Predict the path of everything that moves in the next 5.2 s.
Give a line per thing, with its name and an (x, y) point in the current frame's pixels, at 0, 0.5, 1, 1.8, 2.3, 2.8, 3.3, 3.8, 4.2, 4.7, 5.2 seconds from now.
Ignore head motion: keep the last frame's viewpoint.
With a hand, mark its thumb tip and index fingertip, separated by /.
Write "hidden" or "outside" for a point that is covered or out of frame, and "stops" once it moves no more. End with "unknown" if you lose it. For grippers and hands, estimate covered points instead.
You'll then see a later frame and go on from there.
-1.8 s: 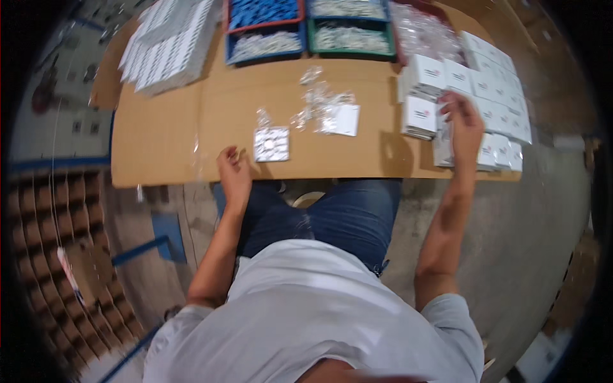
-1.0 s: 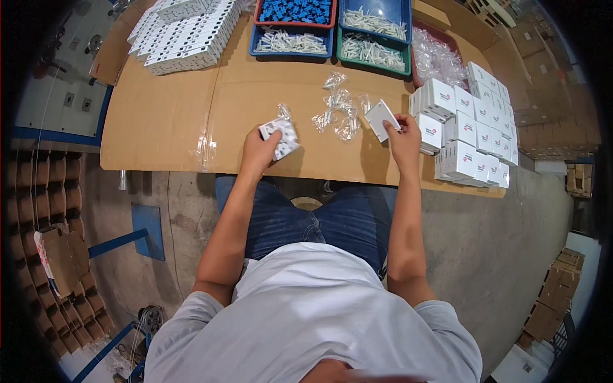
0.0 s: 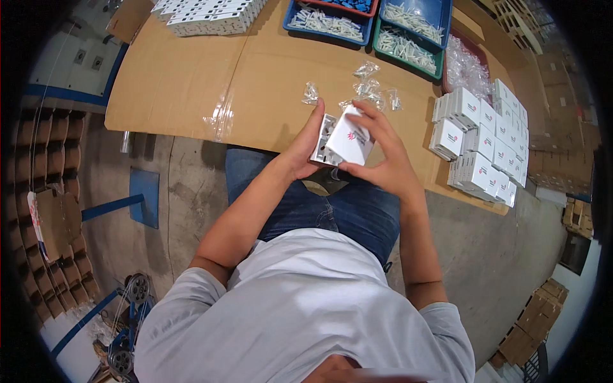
white plastic socket box base: (326, 141) (330, 147) (334, 144) (339, 132) (343, 134) (326, 118) (324, 119) (321, 123) (332, 142) (326, 140) (332, 143)
white square cover with logo: (351, 137) (337, 143) (340, 141) (343, 139) (347, 141) (342, 134) (335, 131) (331, 130) (339, 147) (347, 142) (340, 144)
left hand: (320, 99)/(357, 117) (328, 105)/(352, 118) (326, 104)/(358, 120) (337, 140)/(356, 113) (345, 161)/(359, 113) (297, 113)/(331, 86) (303, 111)/(336, 92) (331, 127)/(339, 100) (330, 126)/(351, 126) (318, 104)/(354, 118) (320, 105)/(353, 119)
right hand: (348, 167)/(352, 114) (336, 173)/(330, 131) (336, 176)/(340, 118) (344, 159)/(349, 119) (341, 161)/(356, 124) (322, 162)/(361, 114) (321, 160)/(347, 116) (317, 167)/(337, 119) (333, 178)/(334, 129) (338, 171)/(343, 125) (332, 173)/(335, 128)

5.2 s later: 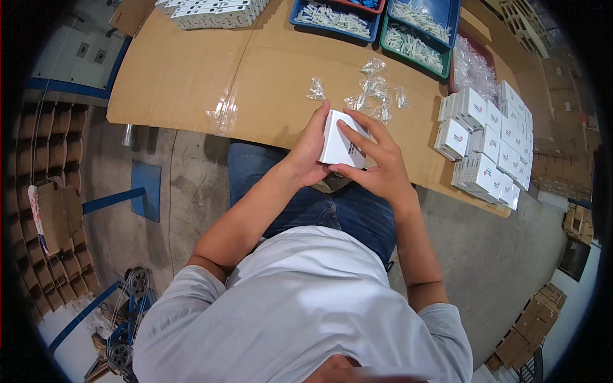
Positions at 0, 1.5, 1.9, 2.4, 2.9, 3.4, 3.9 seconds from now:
white plastic socket box base: (337, 140) (352, 141) (363, 130) (364, 141) (370, 142) (405, 174) (535, 193)
white square cover with logo: (345, 141) (352, 142) (358, 142) (360, 153) (364, 153) (405, 174) (536, 192)
left hand: (325, 101)/(359, 116) (343, 141)/(351, 135) (350, 141)/(343, 108) (352, 147)/(353, 130) (367, 149)/(369, 127) (368, 140)/(371, 136) (351, 143)/(353, 139)
right hand: (336, 170)/(340, 125) (383, 128)/(378, 117) (368, 154)/(371, 133) (370, 156)/(373, 141) (375, 158)/(378, 144) (410, 188)/(421, 165) (534, 196)/(534, 195)

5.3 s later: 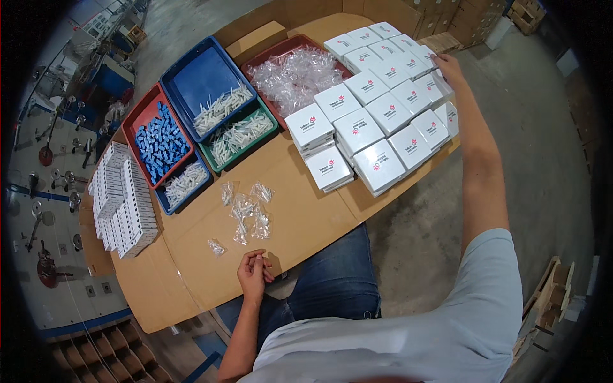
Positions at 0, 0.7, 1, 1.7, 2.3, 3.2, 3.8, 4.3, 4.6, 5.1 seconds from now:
small clear bag of wall plugs: (216, 247) (216, 247) (218, 247) (223, 254) (232, 258) (185, 194) (182, 185) (175, 179) (195, 166) (272, 95)
small clear bag of wall plugs: (262, 192) (262, 192) (266, 186) (267, 201) (256, 203) (234, 149) (227, 128) (209, 131) (195, 163) (273, 95)
left hand: (259, 255)/(263, 252) (259, 248)/(263, 244) (223, 247)/(216, 244) (212, 250)/(217, 245) (226, 256)/(230, 248) (188, 188)/(192, 198) (186, 178)/(183, 182) (172, 175)/(170, 174) (189, 167)/(193, 164) (213, 181)/(215, 178)
right hand: (431, 56)/(435, 56) (289, 196)/(287, 191) (263, 187)/(266, 176) (269, 187)/(267, 187) (259, 189)/(253, 187) (220, 143)/(230, 144) (228, 128)/(230, 125) (213, 124)/(214, 122) (198, 156)/(199, 155) (267, 87)/(273, 85)

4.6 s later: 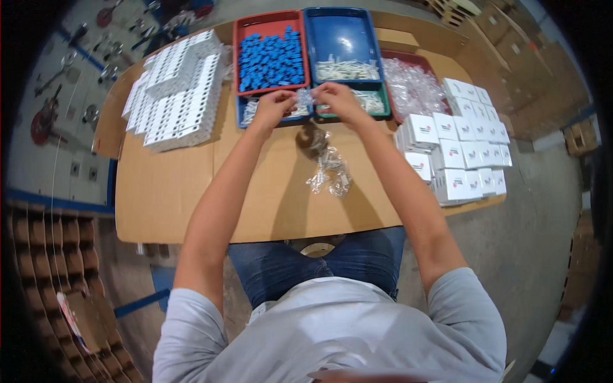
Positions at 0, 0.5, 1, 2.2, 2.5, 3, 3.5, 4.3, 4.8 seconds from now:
small clear bag of wall plugs: (301, 100) (392, 88) hidden hidden hidden hidden hidden hidden hidden
small clear bag of wall plugs: (307, 97) (394, 89) hidden hidden hidden hidden hidden hidden hidden
small clear bag of wall plugs: (316, 182) (316, 182) (312, 180) (302, 209) (302, 207) (305, 165) (301, 140) (279, 155) (269, 147)
small clear bag of wall plugs: hidden hidden hidden (377, 174) (386, 179) (363, 143) (359, 75) (353, 59) (351, 56)
left hand: (295, 97)/(297, 96) (314, 122)/(311, 121) (313, 187)/(304, 176) (297, 195)/(303, 191) (297, 197)/(307, 197) (302, 148)/(310, 162) (302, 124)/(303, 131) (284, 148)/(282, 154) (264, 137)/(273, 145)
right hand: (314, 93)/(312, 93) (393, 80)/(395, 82) (417, 85)/(414, 76) (388, 171)/(381, 164) (395, 174)/(387, 166) (369, 130)/(367, 134) (353, 71)/(353, 73) (354, 55)/(353, 54) (355, 47)/(355, 48)

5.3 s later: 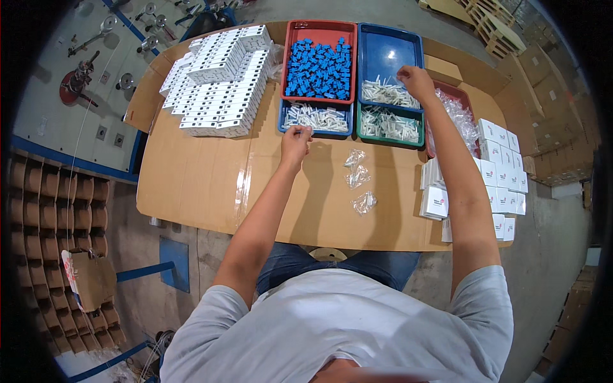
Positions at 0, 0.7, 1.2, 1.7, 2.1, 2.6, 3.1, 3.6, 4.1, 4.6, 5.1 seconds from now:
small clear bag of wall plugs: (303, 132) (304, 111) hidden hidden hidden (383, 83) (391, 85) (389, 83) (380, 85) (406, 112) hidden
small clear bag of wall plugs: (396, 81) (398, 78) (395, 78) (395, 81) (394, 77) (394, 81) (399, 85) (399, 82) (412, 78) (410, 111) hidden
left hand: (307, 124)/(308, 135) (309, 103)/(304, 115) (298, 106)/(292, 108) (304, 100)/(297, 101) (339, 83)/(336, 87) (390, 88)/(384, 83) (394, 88)/(392, 84) (394, 85)/(389, 81) (379, 94)/(378, 88) (406, 104)/(406, 107) (352, 157)/(345, 155)
right hand: (400, 74)/(398, 73) (400, 73)/(398, 71) (400, 74)/(398, 72) (399, 76)/(397, 75) (398, 75)/(396, 72) (400, 78)/(399, 75) (400, 80)/(400, 75) (406, 79)/(404, 77) (412, 72)/(413, 71) (408, 100)/(408, 100) (461, 114)/(467, 110)

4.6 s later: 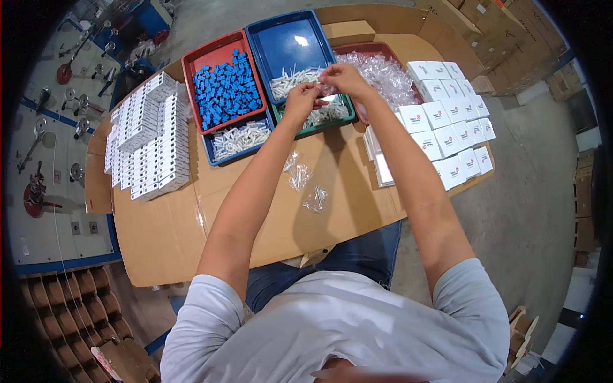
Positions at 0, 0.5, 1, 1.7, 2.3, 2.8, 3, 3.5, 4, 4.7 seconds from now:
small clear bag of wall plugs: (291, 160) (291, 160) (285, 160) (259, 208) (258, 206) (252, 208) (249, 208) (238, 209) (234, 210) (220, 188)
small clear bag of wall plugs: (315, 199) (315, 199) (314, 199) (318, 193) (312, 199) (318, 190) (319, 183) (314, 95) (300, 60) (306, 73)
left hand: (319, 85)/(321, 87) (288, 159)/(282, 159) (285, 158)/(281, 159) (260, 196)/(264, 194) (261, 198)/(268, 194) (256, 194)/(257, 195) (250, 192)/(247, 200) (232, 197)/(243, 199) (241, 202)/(242, 198) (229, 175)/(231, 175)
right hand: (320, 79)/(321, 78) (385, 66)/(390, 59) (324, 211)/(315, 199) (324, 179)/(317, 178) (320, 186)/(312, 192) (322, 180)/(326, 182) (323, 168)/(327, 172) (304, 85)/(307, 90) (297, 57)/(299, 53) (307, 61)/(306, 62)

